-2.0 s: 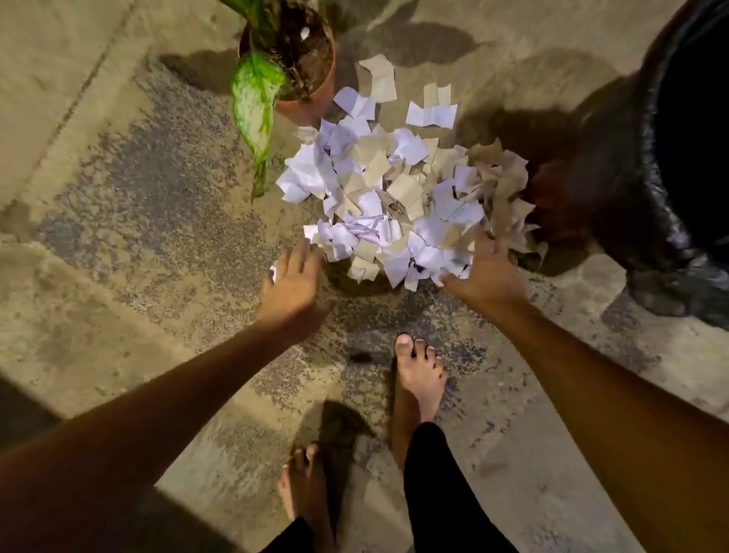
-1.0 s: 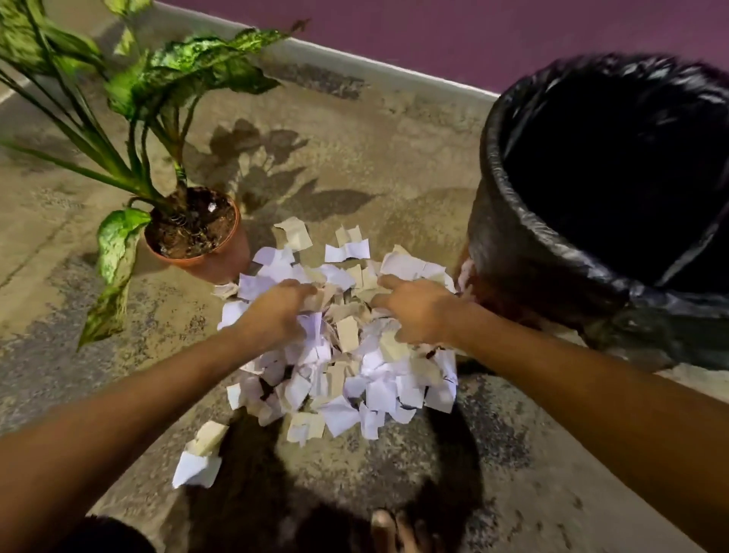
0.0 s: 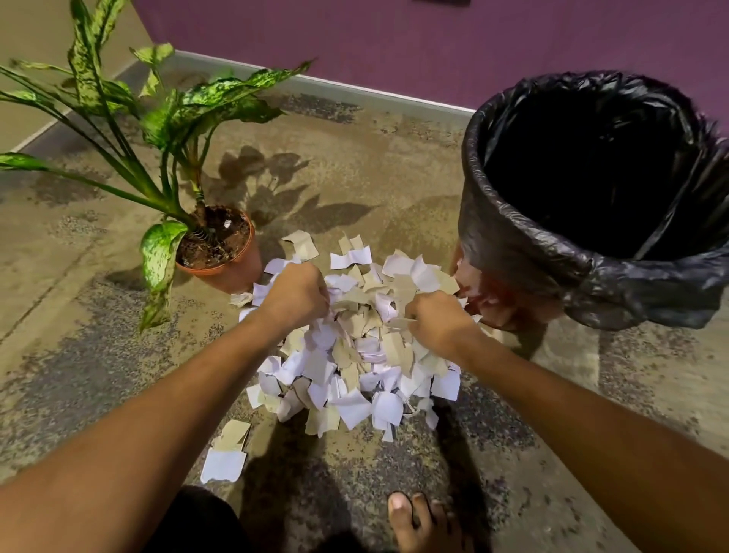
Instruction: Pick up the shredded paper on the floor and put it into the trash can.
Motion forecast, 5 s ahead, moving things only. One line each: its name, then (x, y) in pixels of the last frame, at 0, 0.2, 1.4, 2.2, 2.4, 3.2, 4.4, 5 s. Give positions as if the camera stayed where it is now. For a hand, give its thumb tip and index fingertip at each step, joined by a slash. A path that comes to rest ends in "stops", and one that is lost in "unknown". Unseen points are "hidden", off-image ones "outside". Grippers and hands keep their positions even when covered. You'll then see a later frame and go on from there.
bunch of white paper scraps: hidden hidden hidden hidden hidden hidden (253, 316) (418, 166)
bunch of white paper scraps: hidden hidden hidden hidden hidden hidden (327, 263) (503, 136)
left hand: (314, 303)/(319, 304) (326, 279)/(330, 275) (587, 132)/(600, 90) (320, 305)/(326, 294) (276, 371)/(273, 349) (226, 332)/(217, 288) (251, 313)/(252, 308) (415, 170)/(424, 143)
right hand: (418, 317)/(413, 321) (420, 301)/(415, 308) (625, 159)/(613, 147) (388, 320)/(383, 301) (374, 365)/(361, 339) (345, 260)/(320, 223) (362, 256)/(349, 256) (575, 118)/(535, 113)

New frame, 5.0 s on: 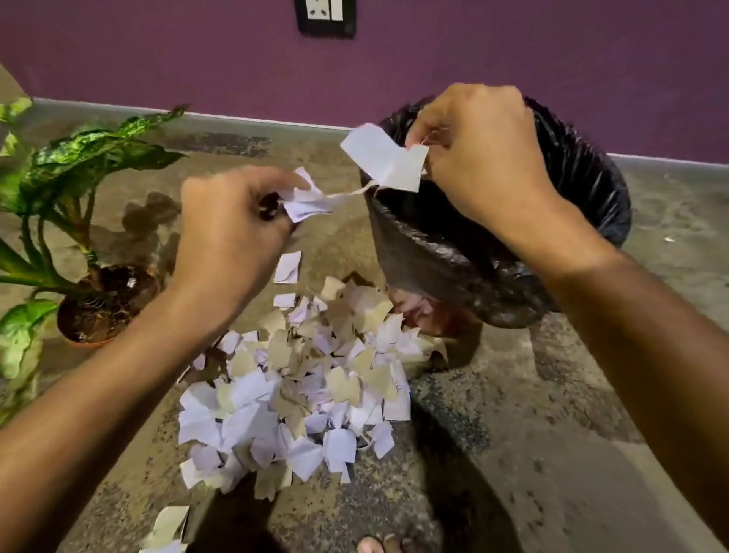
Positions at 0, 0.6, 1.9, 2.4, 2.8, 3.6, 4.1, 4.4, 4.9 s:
pile of torn paper scraps: (302, 388) (302, 388) (315, 377) (301, 375) (309, 387) (309, 387) (309, 387) (309, 387) (297, 379)
bunch of white paper scraps: (308, 200) (452, 155) hidden hidden hidden hidden hidden hidden hidden
bunch of white paper scraps: (387, 160) (497, 223) hidden hidden hidden hidden hidden hidden hidden
bunch of white and beige scraps: hidden hidden hidden (284, 381) (276, 368) (388, 172) hidden hidden hidden
bunch of white and beige scraps: hidden hidden hidden (334, 383) (337, 339) (456, 201) hidden hidden hidden
left hand: (305, 204)/(308, 176) (427, 183)/(467, 125) (279, 418)/(285, 346) (277, 409)/(286, 364) (264, 374)/(282, 360) (375, 167)/(386, 146) (393, 225)/(399, 184) (253, 413)/(247, 365) (210, 534)/(146, 487)
right hand: (446, 137)/(411, 135) (540, 150)/(505, 109) (372, 527)/outside (346, 392)/(323, 371) (348, 325)/(327, 322) (378, 524)/(378, 540) (377, 504)/(380, 479) (317, 434)/(294, 369) (305, 413)/(277, 369)

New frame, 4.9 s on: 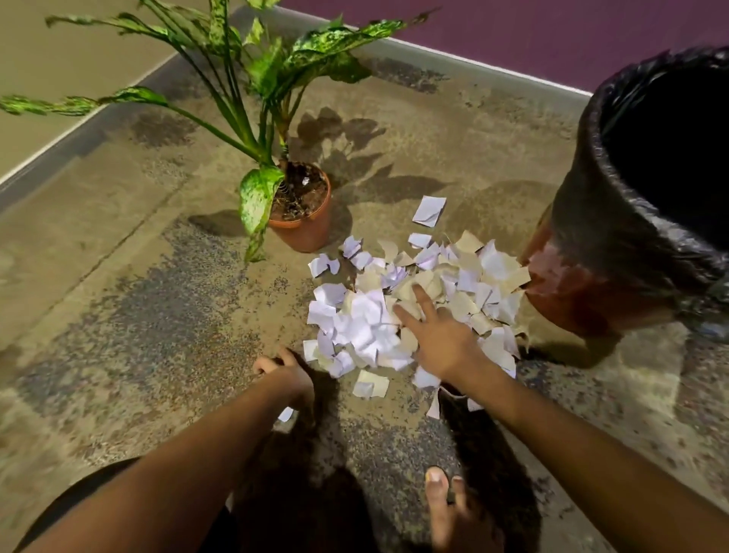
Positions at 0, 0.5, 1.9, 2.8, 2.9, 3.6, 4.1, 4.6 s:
pile of torn paper scraps: (410, 314) (423, 309) (445, 323) (445, 323) (445, 323) (445, 323) (430, 313) (420, 305)
bunch of white and beige scraps: hidden (398, 325) (424, 264) outside outside hidden hidden hidden
bunch of white and beige scraps: hidden (459, 326) (501, 288) outside outside hidden hidden hidden
left hand: (313, 402)/(276, 346) (406, 362)/(389, 306) (396, 258)/(407, 265) (689, 74)/(708, 78) (708, 75)/outside (447, 287)/(432, 227) (408, 401)/(372, 314) (387, 383)/(404, 322)
right hand: (412, 344)/(399, 297) (458, 354)/(445, 314) (521, 289)/(486, 283) (466, 461)/(453, 506) (541, 389)/(527, 418) (462, 426)/(466, 405) (477, 393)/(468, 311) (451, 376)/(427, 333)

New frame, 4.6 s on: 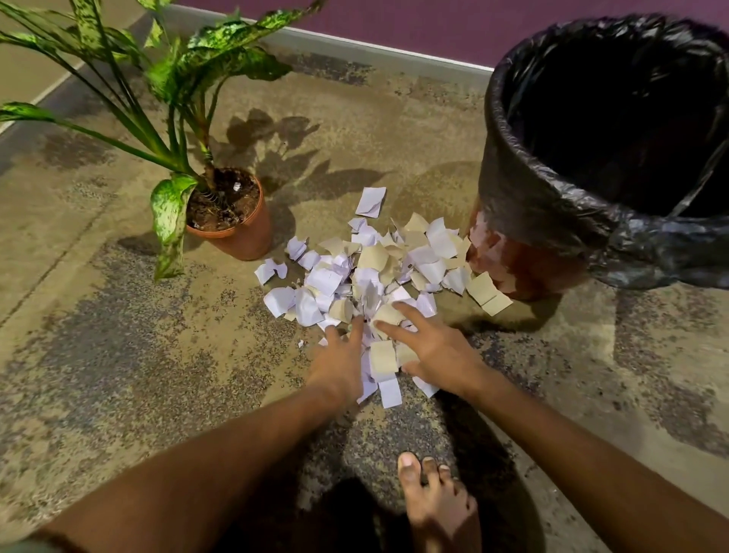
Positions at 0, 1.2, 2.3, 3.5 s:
pile of torn paper scraps: (370, 296) (397, 296) (397, 296) (374, 285)
bunch of white and beige scraps: (393, 331) (568, 105) hidden hidden
left hand: (349, 378)/(358, 316) (372, 233)/(372, 242) (376, 268)/(372, 232) (331, 311)/(340, 296)
right hand: (409, 361)/(380, 322) (418, 448)/(420, 429) (429, 395)/(447, 370) (388, 301)/(378, 296)

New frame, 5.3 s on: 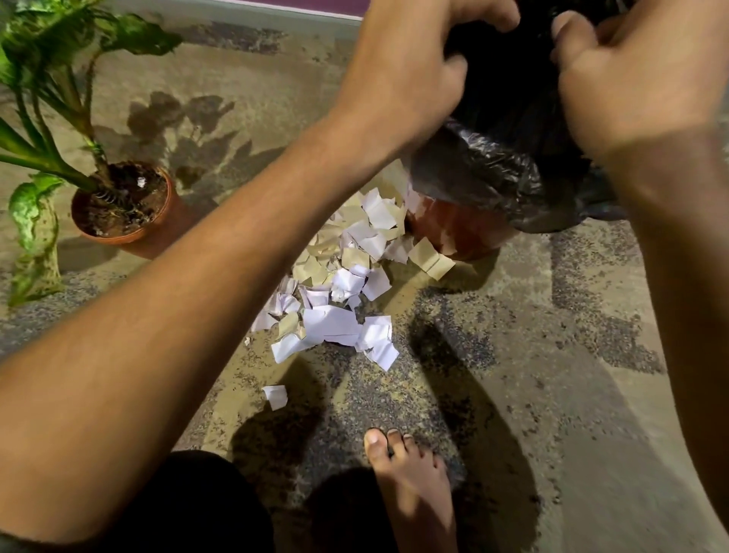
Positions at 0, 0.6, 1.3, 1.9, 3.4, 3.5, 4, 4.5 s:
pile of torn paper scraps: (336, 279) (336, 279) (325, 265) (325, 263) (325, 263) (325, 263) (325, 263) (318, 264)
left hand: (460, 47)/(506, 6) (285, 310)/(289, 257) (264, 357)/(296, 316) (279, 283)/(284, 282) (465, 36)/outside (439, 41)/outside (260, 235)/(247, 189) (255, 314)/(231, 242)
right hand: (411, 406)/(388, 443) (359, 312)/(340, 264) (362, 333)/(319, 317) (355, 254)/(327, 241) (626, 15)/outside outside (350, 342)/(355, 311) (363, 288)/(361, 209)

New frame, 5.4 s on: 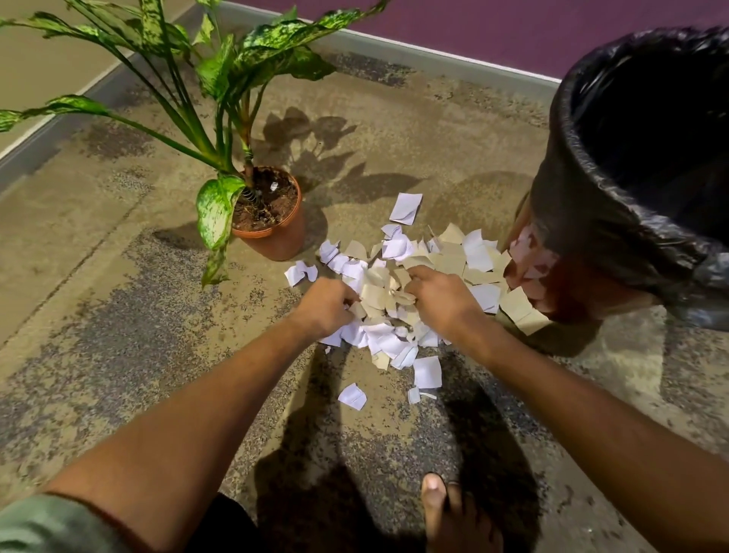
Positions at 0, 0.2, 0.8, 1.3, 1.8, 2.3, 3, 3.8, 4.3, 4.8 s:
pile of torn paper scraps: (393, 291) (411, 296) (411, 296) (411, 296) (411, 296) (411, 296) (396, 287) (403, 292) (412, 300) (412, 300)
bunch of mostly white scraps: (353, 302) (346, 284) (421, 194) (636, 81) hidden hidden hidden hidden hidden hidden
bunch of beige paper scraps: (404, 291) (420, 284) (575, 123) outside hidden hidden hidden hidden hidden hidden
bunch of white and beige scraps: hidden hidden hidden hidden hidden hidden hidden (416, 319) (452, 273) (635, 119)
bunch of white paper scraps: hidden hidden hidden hidden hidden hidden hidden (380, 305) (382, 278) (421, 223)
left hand: (345, 315)/(346, 314) (336, 298)/(330, 298) (426, 184)/(414, 187) (643, 64)/(627, 76) (633, 132)/(713, 73) (373, 284)/(365, 244) (334, 352)/(324, 283) (375, 321)/(386, 289) (356, 281)/(381, 270) (390, 228)/(408, 225)
right hand: (425, 299)/(407, 288) (446, 295)/(423, 276) (591, 131)/(582, 98) outside outside (457, 280)/(474, 266) (393, 349)/(390, 308) (442, 325)/(417, 308) (482, 255)/(452, 246) (451, 437)/(445, 436)

